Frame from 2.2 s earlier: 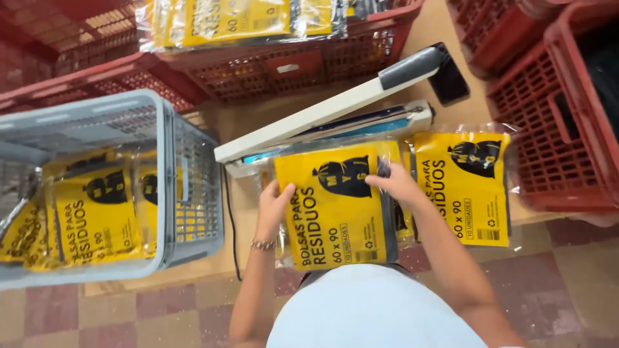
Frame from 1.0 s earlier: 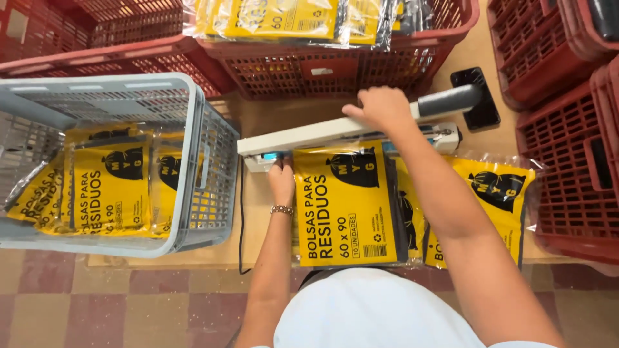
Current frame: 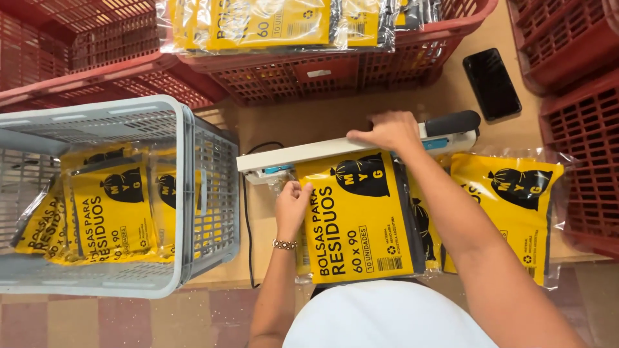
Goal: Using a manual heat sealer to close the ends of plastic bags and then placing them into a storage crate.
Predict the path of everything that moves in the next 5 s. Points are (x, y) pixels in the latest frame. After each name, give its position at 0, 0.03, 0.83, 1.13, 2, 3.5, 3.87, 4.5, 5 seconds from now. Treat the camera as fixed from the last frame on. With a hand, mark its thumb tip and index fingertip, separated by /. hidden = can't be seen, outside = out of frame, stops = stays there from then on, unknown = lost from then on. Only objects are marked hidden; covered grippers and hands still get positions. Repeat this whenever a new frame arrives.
white heat sealer lever with grey grip: (358, 142) (359, 142) (357, 142) (365, 125) stops
yellow 60x90 trash bag pack: (358, 217) (358, 217) (356, 211) (351, 210) (377, 227) (500, 209) stops
yellow 60x90 trash bag pack: (169, 205) (169, 205) (169, 205) (169, 205) (169, 205) (169, 205) (171, 207) (156, 200) outside
left hand: (311, 186)/(306, 192) (312, 186)/(307, 192) (326, 192)/(318, 194) (316, 199)/(309, 183) (334, 199)/(335, 198) (155, 199)/(147, 200) (163, 191)/(161, 195) (120, 177)/(121, 178) outside
right hand: (346, 134)/(369, 125) (346, 133)/(369, 125) (353, 129)/(370, 128) (378, 158)/(380, 149) (452, 194)/(449, 195) unknown

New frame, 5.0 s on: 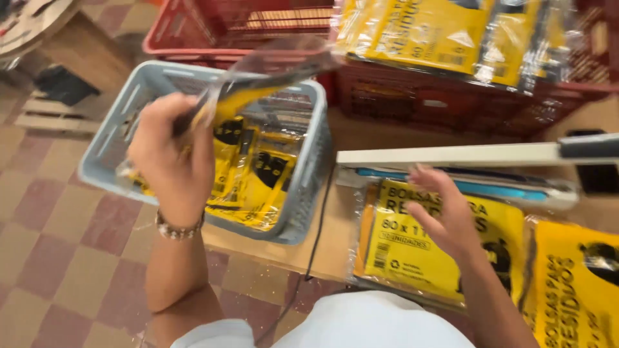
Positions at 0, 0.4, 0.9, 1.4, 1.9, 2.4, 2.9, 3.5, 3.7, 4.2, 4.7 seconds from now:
white heat sealer lever with grey grip: (488, 155) (488, 155) (488, 155) (488, 155) (478, 156) (447, 171) (450, 173) (447, 174) (447, 171) (463, 161) (463, 161)
yellow 60x90 trash bag pack: (251, 87) (425, 270) (449, 259) (427, 242) (427, 237) (421, 240) (423, 245) (422, 246) (420, 240) (425, 238) (441, 258)
left hand: (206, 112)/(195, 106) (379, 239)/(377, 232) (403, 213)/(403, 215) (382, 186)/(382, 195) (382, 178)/(384, 189) (377, 182)/(376, 194) (396, 198)/(387, 206) (408, 203)/(388, 208) (413, 202)/(391, 200) (403, 213)/(402, 213) (440, 196)/(441, 194)
right hand: (409, 204)/(419, 171) (502, 262)/(503, 254) (513, 231)/(522, 231) (496, 191)/(498, 188) (468, 136)/(488, 135) (451, 156)/(466, 161) (451, 160)/(469, 169) (451, 161)/(468, 167) (452, 159)/(466, 165) (499, 215)/(526, 190) (518, 251)/(524, 253)

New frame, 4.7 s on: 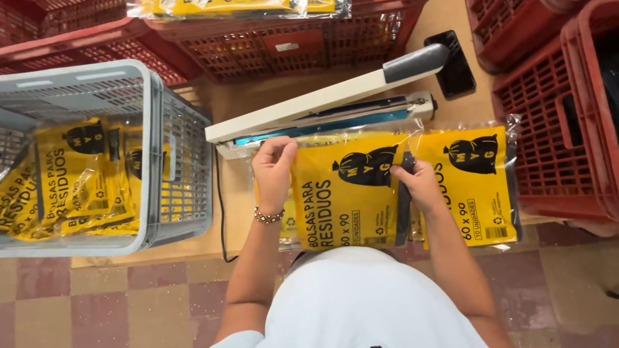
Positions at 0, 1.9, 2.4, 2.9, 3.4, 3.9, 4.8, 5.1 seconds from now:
white heat sealer lever with grey grip: (327, 98) (327, 98) (327, 98) (327, 98) (327, 98) (327, 98) (330, 111) (330, 113)
yellow 60x90 trash bag pack: (348, 191) hidden (469, 187) stops
yellow 60x90 trash bag pack: (75, 169) (80, 170) outside (284, 186) (331, 191) (332, 184) stops
left hand: (294, 144)/(294, 142) (67, 159)/(40, 173) outside (224, 213)/(205, 194) (280, 164)/(283, 165) (271, 142)/(274, 151) (272, 142)/(277, 159) (295, 156)/(289, 164)

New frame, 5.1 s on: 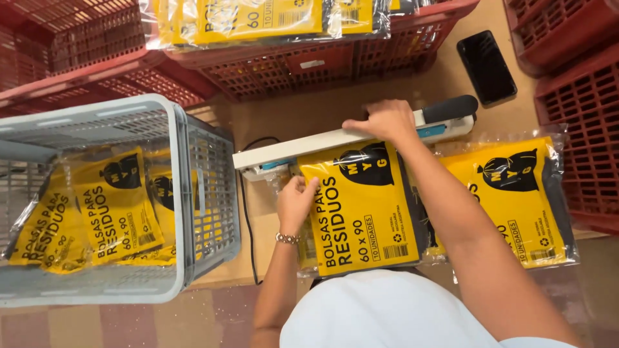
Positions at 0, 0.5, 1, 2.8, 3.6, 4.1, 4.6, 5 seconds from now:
white heat sealer lever with grey grip: (355, 133) (355, 137) (355, 132) (366, 112) stops
yellow 60x90 trash bag pack: (362, 207) (361, 209) (361, 206) hidden hidden (514, 214) stops
yellow 60x90 trash bag pack: (116, 205) (116, 205) (116, 205) (118, 201) (153, 194) (16, 241) (361, 223) (365, 215)
left hand: (321, 180)/(314, 187) (330, 187)/(312, 184) (334, 188)/(314, 184) (96, 198)/(91, 203) (121, 183)/(114, 179) outside (322, 217)/(301, 197) (309, 177)/(310, 186)

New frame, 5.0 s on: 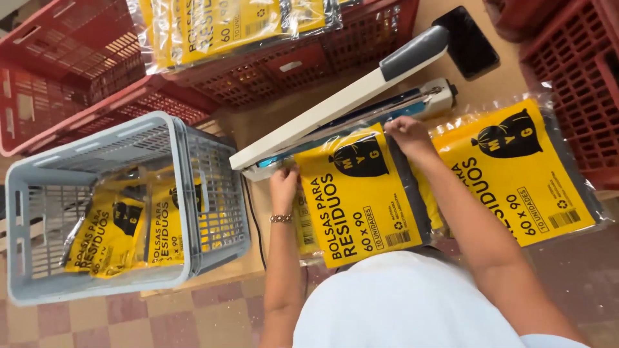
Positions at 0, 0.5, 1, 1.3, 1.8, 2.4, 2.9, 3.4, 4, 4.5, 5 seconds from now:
white heat sealer lever with grey grip: (339, 102) (339, 102) (343, 110) (341, 121) (339, 123) (346, 122) (333, 119) stops
yellow 60x90 trash bag pack: (358, 196) (358, 190) (358, 189) (357, 192) (358, 191) (360, 192) (359, 195) (403, 196) (488, 190) (496, 183) (493, 184)
stack of yellow trash bag packs: (517, 177) (517, 177) (517, 177) (517, 177) (517, 177) (517, 177) (517, 177) (517, 177) (517, 177) (507, 185) (503, 186)
left hand: (300, 167)/(303, 175) (292, 161)/(297, 166) (289, 158)/(294, 165) (291, 162)/(296, 178) (318, 168)/(304, 174) (333, 174)/(317, 184) (322, 181)/(318, 173) (337, 164)/(340, 161) (419, 154)/(418, 157) (489, 143)/(479, 106) (498, 119)/(471, 127)
right hand: (382, 128)/(388, 134) (380, 114)/(389, 114) (321, 103)/(349, 96) (323, 113)/(351, 98) (323, 118)/(350, 101) (329, 115)/(354, 102) (381, 144)/(385, 121) (448, 184)/(452, 160) (536, 163)/(568, 138) (534, 188)/(586, 172) (537, 214)/(536, 217)

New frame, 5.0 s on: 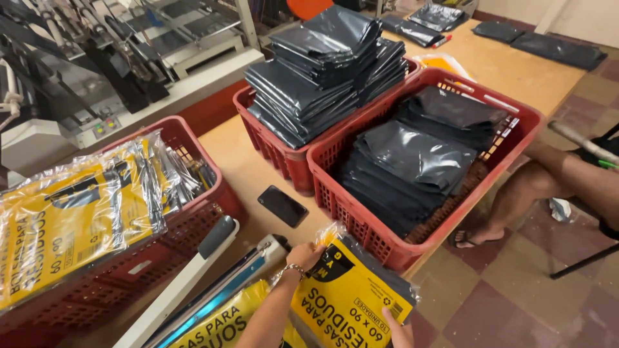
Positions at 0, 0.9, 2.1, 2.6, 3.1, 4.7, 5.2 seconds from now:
yellow 60x90 trash bag pack: (350, 295) (355, 307) hidden hidden hidden hidden hidden
stack of yellow trash bag packs: (350, 295) (357, 309) outside outside outside outside outside
right hand: (384, 307)/(390, 310) (384, 342)/(380, 340) outside outside outside (6, 288)/(13, 261) unknown

